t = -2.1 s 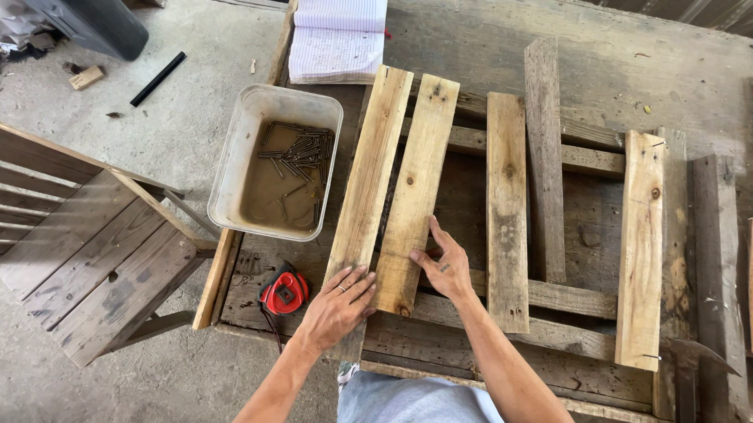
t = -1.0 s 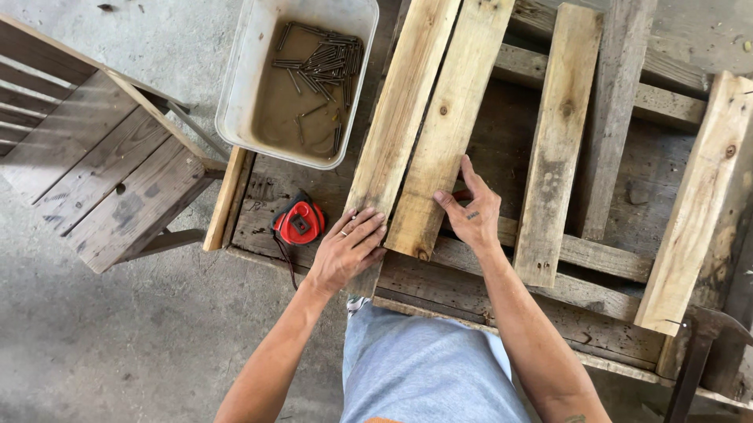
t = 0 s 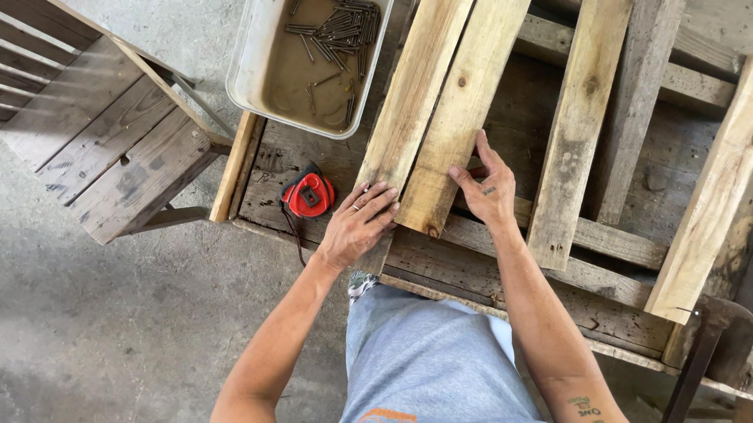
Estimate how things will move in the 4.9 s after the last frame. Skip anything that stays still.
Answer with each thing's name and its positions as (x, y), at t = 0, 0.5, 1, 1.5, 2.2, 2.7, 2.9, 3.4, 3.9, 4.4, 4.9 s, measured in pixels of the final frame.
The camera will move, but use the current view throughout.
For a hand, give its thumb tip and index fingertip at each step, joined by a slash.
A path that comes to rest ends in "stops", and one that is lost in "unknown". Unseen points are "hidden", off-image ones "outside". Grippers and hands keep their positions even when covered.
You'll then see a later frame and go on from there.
left hand: (390, 225)/(397, 206) (330, 156)/(326, 138) (316, 38)/(325, 30) outside outside outside outside outside outside outside outside
right hand: (450, 170)/(483, 131) (446, 171)/(483, 131) (447, 170)/(481, 131) (439, 175)/(470, 142) (434, 174)/(463, 142) (431, 176)/(453, 151) (432, 178)/(453, 151) (443, 170)/(471, 135) (443, 167)/(470, 136) (444, 163)/(463, 138) (465, 177)/(480, 140)

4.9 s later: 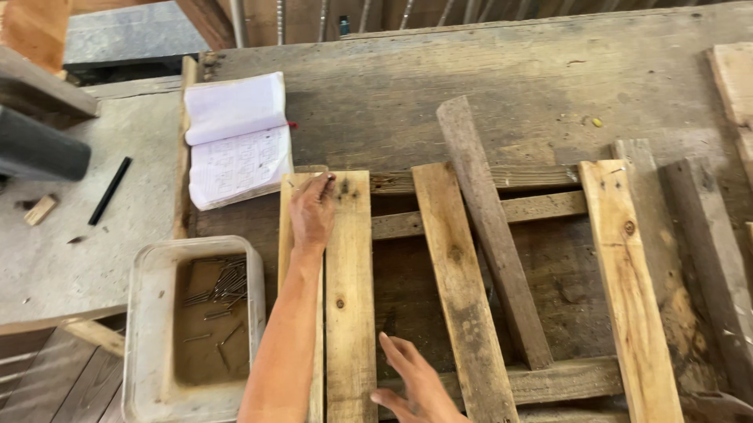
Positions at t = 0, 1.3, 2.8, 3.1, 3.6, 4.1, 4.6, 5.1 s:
claw hammer: hidden (724, 324) (380, 197) (435, 198) (454, 206) (472, 247) (367, 198) (365, 203)
left hand: (330, 181)/(330, 174) (333, 182)/(332, 173) (351, 240)/(333, 213) (354, 243)/(336, 214) (354, 243)/(338, 214) (355, 245)/(338, 216) stops
right hand: (382, 387)/(386, 335) (633, 331)/(671, 314) (381, 224)/(386, 187) (380, 223)/(391, 210) (387, 226)/(401, 225) (381, 232)/(386, 204) (371, 220)/(382, 196) (377, 228)/(385, 203)

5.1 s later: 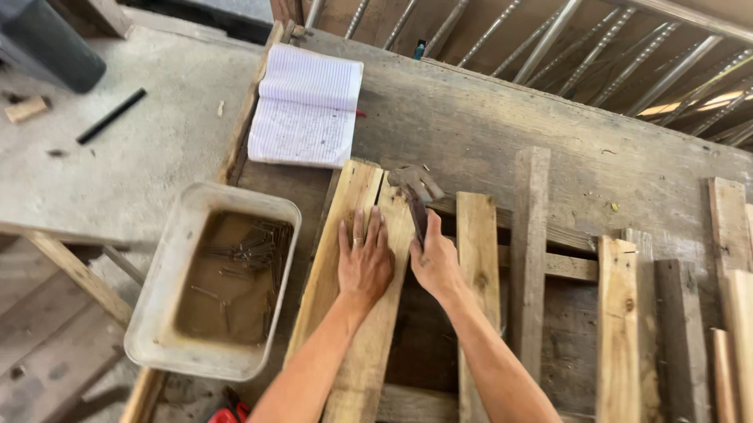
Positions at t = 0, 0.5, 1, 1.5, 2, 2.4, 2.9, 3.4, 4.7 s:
claw hammer: (418, 211) (424, 256) (423, 261) (464, 352) outside outside outside outside outside
metal nail: hidden hidden hidden (238, 388) outside outside outside outside outside
left hand: (388, 253)/(381, 221) (325, 243)/(322, 228) (210, 252)/(217, 249) (249, 382)/(246, 374) outside outside outside outside outside
right hand: (422, 238)/(435, 217) (418, 282)/(434, 253) (415, 283)/(433, 258) (449, 386)/(459, 359) outside outside outside outside outside

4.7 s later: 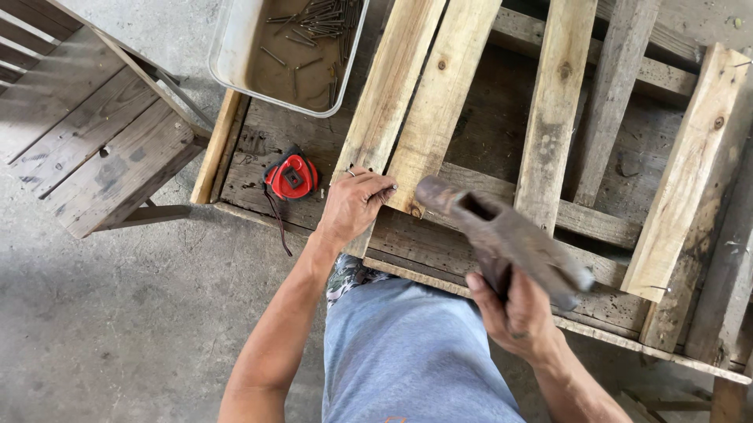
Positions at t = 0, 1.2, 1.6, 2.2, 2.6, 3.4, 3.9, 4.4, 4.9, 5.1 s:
claw hammer: (500, 256) (564, 261) (599, 311) (449, 229) (566, 313) (495, 243) (473, 249) (486, 253) (438, 252) (462, 266)
left hand: (392, 192)/(392, 183) (414, 172)/(427, 138) (414, 169)/(426, 137) (413, 172)/(424, 144) (409, 167)/(421, 139) (408, 167)/(410, 107) (403, 168)/(406, 104) (414, 157)/(366, 62) (410, 150)/(365, 58) (409, 151)/(366, 61)
right hand: (468, 272)/(489, 237) (481, 257)/(489, 256) (497, 273)/(507, 242) (453, 249)/(468, 217) (507, 299)/(493, 295) (483, 254)/(467, 245) (472, 255)/(458, 252) (475, 256)/(462, 248) (438, 260)/(435, 253) (442, 264)/(441, 255)

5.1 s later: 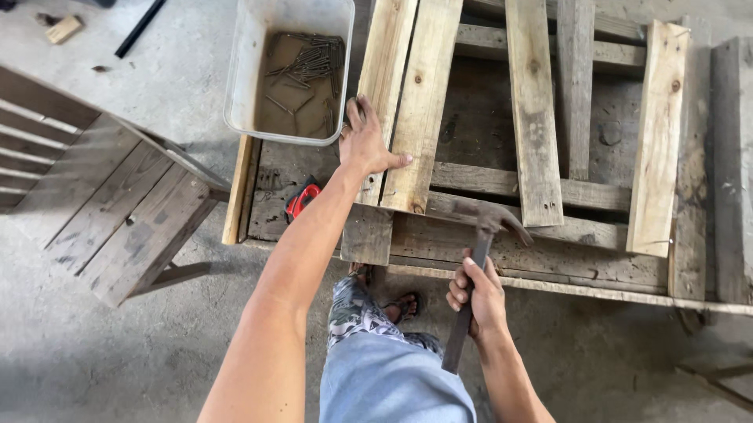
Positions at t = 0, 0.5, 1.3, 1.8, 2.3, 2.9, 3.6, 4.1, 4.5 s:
claw hammer: (479, 256) (499, 250) (512, 267) (520, 268) (598, 238) (586, 221) (598, 218) (617, 207) (617, 207)
wooden plank with dark stain: (533, 103) (533, 103) (533, 103) (533, 103) (519, 105) (484, 93) (473, 93) stops
left hand: (409, 164)/(357, 94) (412, 164)/(360, 97) (411, 161)/(362, 95) (410, 157)/(379, 97) (505, 121)/(487, 93) (486, 140)/(467, 105) (481, 140)/(459, 110) (438, 224)/(432, 197) (422, 217)/(432, 200)
right hand: (461, 258)/(457, 250) (466, 269)/(481, 251) (445, 260)/(464, 245) (503, 283)/(515, 262) (583, 247)/(577, 248) (572, 245)/(587, 226) (578, 236)/(600, 214) (527, 192)/(543, 156) (464, 178)/(485, 134)

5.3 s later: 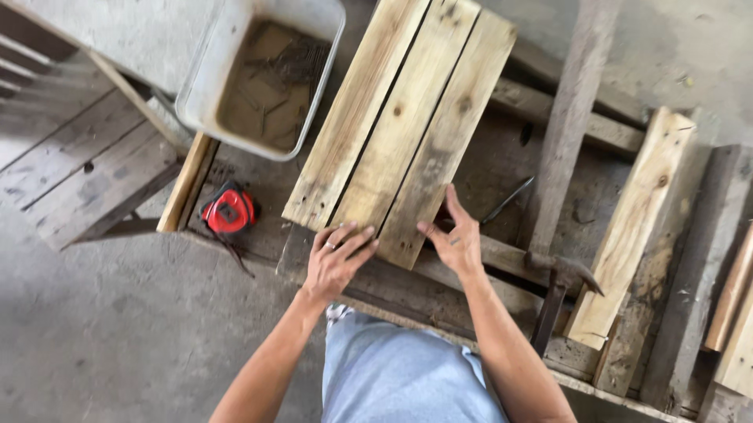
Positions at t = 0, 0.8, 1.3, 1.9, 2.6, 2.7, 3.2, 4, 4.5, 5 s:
claw hammer: (552, 303) (552, 303) (546, 319) (566, 305) (592, 89) (600, 56) (578, 18) (551, 12) (560, 15) (533, 22)
left hand: (358, 259)/(375, 242) (268, 99)/(263, 85) (255, 87)/(252, 78) (469, 29)/(466, 26) (477, 30)/(476, 22) (478, 31)/(477, 23) (485, 45)/(474, 15) (478, 117)/(467, 67) stops
right hand: (419, 225)/(452, 184) (467, 237)/(494, 210) (519, 322)/(557, 319) (542, 309)/(557, 305) (563, 136)/(572, 116) (558, 104)/(576, 79) (546, 66)/(563, 42) (530, 59)/(549, 28) (536, 62)/(554, 32) (517, 63)/(534, 33)

